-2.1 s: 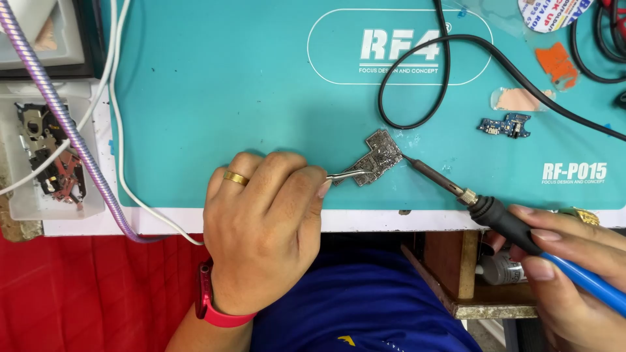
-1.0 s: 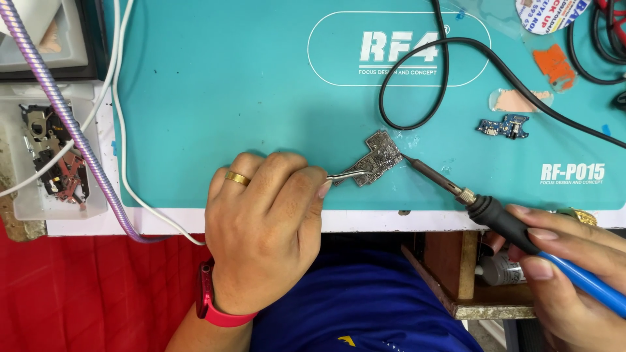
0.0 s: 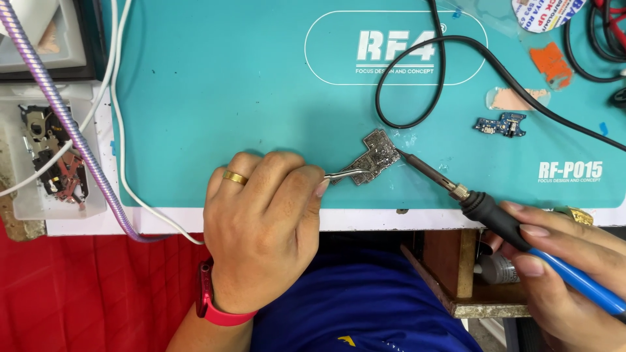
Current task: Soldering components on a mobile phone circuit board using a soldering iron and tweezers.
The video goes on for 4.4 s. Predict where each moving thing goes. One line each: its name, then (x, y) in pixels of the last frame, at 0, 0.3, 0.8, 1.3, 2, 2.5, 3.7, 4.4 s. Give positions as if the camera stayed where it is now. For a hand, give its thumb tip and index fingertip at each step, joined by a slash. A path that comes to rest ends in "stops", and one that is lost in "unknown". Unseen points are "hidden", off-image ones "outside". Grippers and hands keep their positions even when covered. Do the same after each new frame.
soldering iron with blue and black handle: (490, 213) (520, 209) (567, 200) (513, 226) (479, 222) stops
right hand: (524, 252)/(528, 229) (564, 265)/(572, 225) outside/(604, 208) (578, 286)/(578, 238) (512, 270)/(515, 237) (521, 265)/(524, 236) stops

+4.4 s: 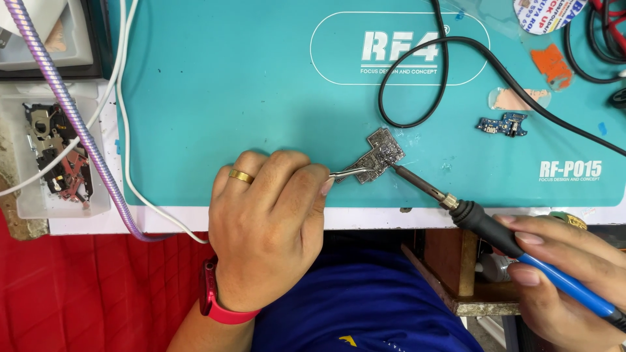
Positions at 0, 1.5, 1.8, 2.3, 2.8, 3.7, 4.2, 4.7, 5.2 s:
soldering iron with blue and black handle: (480, 223) (481, 220) (493, 220) (508, 209) (498, 215) (497, 216) (497, 216) (508, 216) (477, 212)
right hand: (519, 266)/(522, 235) (514, 267)/(520, 237) (536, 265)/(536, 235) (561, 256)/(562, 222) (542, 255)/(547, 226) (543, 256)/(547, 232) (542, 260)/(546, 230) (554, 266)/(563, 230) (512, 263)/(516, 229)

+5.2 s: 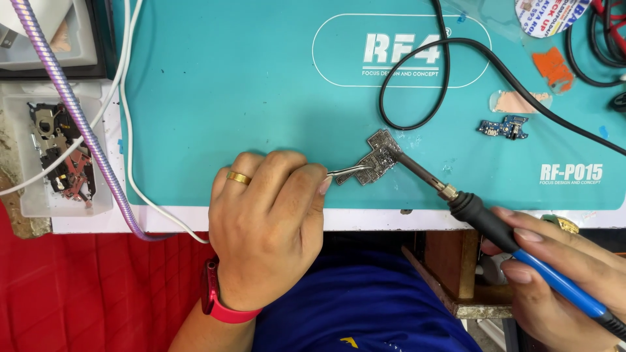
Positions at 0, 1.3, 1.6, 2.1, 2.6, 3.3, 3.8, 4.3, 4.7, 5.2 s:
soldering iron with blue and black handle: (477, 215) (474, 216) (474, 218) (491, 222) (497, 224) (493, 225) (497, 225) (492, 224) (495, 226) (480, 218)
right hand: (512, 266)/(517, 233) (509, 262)/(515, 232) (509, 264)/(516, 235) (541, 270)/(541, 237) (553, 266)/(549, 236) (546, 268)/(544, 240) (550, 268)/(550, 242) (543, 266)/(543, 240) (549, 267)/(549, 244) (524, 260)/(528, 235)

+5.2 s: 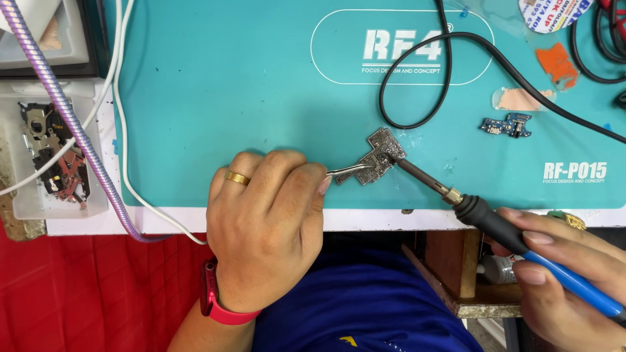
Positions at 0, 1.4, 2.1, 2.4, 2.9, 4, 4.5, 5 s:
soldering iron with blue and black handle: (482, 218) (496, 209) (476, 215) (475, 215) (484, 214) (502, 212) stops
left hand: (318, 171)/(319, 178) (313, 179)/(313, 180) (304, 171)/(323, 181) (302, 172)/(323, 183) (305, 172)/(323, 183) (317, 168)/(323, 180) (312, 168)/(323, 179) (319, 168)/(323, 177)
right hand: (526, 260)/(530, 236) (539, 263)/(549, 225) (511, 262)/(520, 236) (512, 260)/(519, 235) (524, 263)/(530, 234) (553, 257)/(558, 226) (558, 261)/(557, 230) (559, 260)/(558, 231)

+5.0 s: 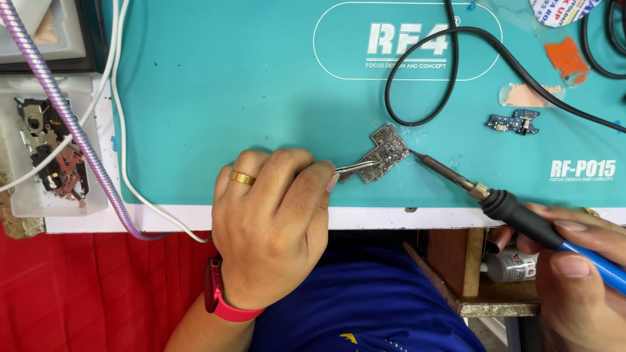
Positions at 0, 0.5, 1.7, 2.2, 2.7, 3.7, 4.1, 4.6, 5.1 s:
soldering iron with blue and black handle: (511, 212) (510, 212) (509, 210) (507, 208) (505, 206) (488, 210) (478, 213) stops
right hand: (566, 259)/(565, 230) (565, 258)/(566, 230) (562, 258)/(566, 228) (556, 259)/(562, 226) (555, 257)/(561, 225) (530, 259)/(537, 227) (512, 261)/(520, 238) (512, 264)/(520, 237) (511, 258)/(522, 235)

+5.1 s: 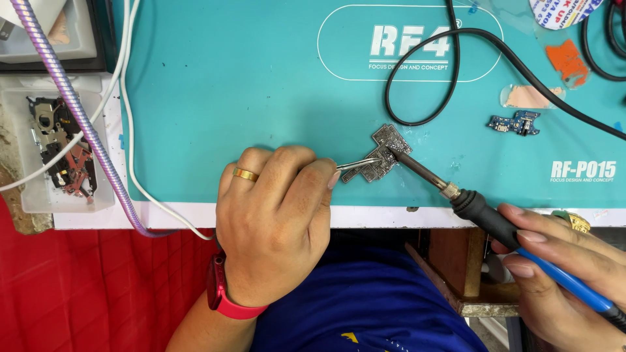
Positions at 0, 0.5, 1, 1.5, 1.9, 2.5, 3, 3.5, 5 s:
soldering iron with blue and black handle: (479, 213) (482, 211) (486, 212) (481, 211) (480, 212) (480, 212) (494, 217) (494, 217) (499, 211)
right hand: (512, 259)/(523, 235) (516, 257)/(529, 233) (527, 258)/(535, 235) (515, 258)/(528, 234) (515, 259)/(527, 237) (517, 257)/(528, 234) (543, 262)/(548, 236) (546, 261)/(550, 237) (551, 264)/(558, 232)

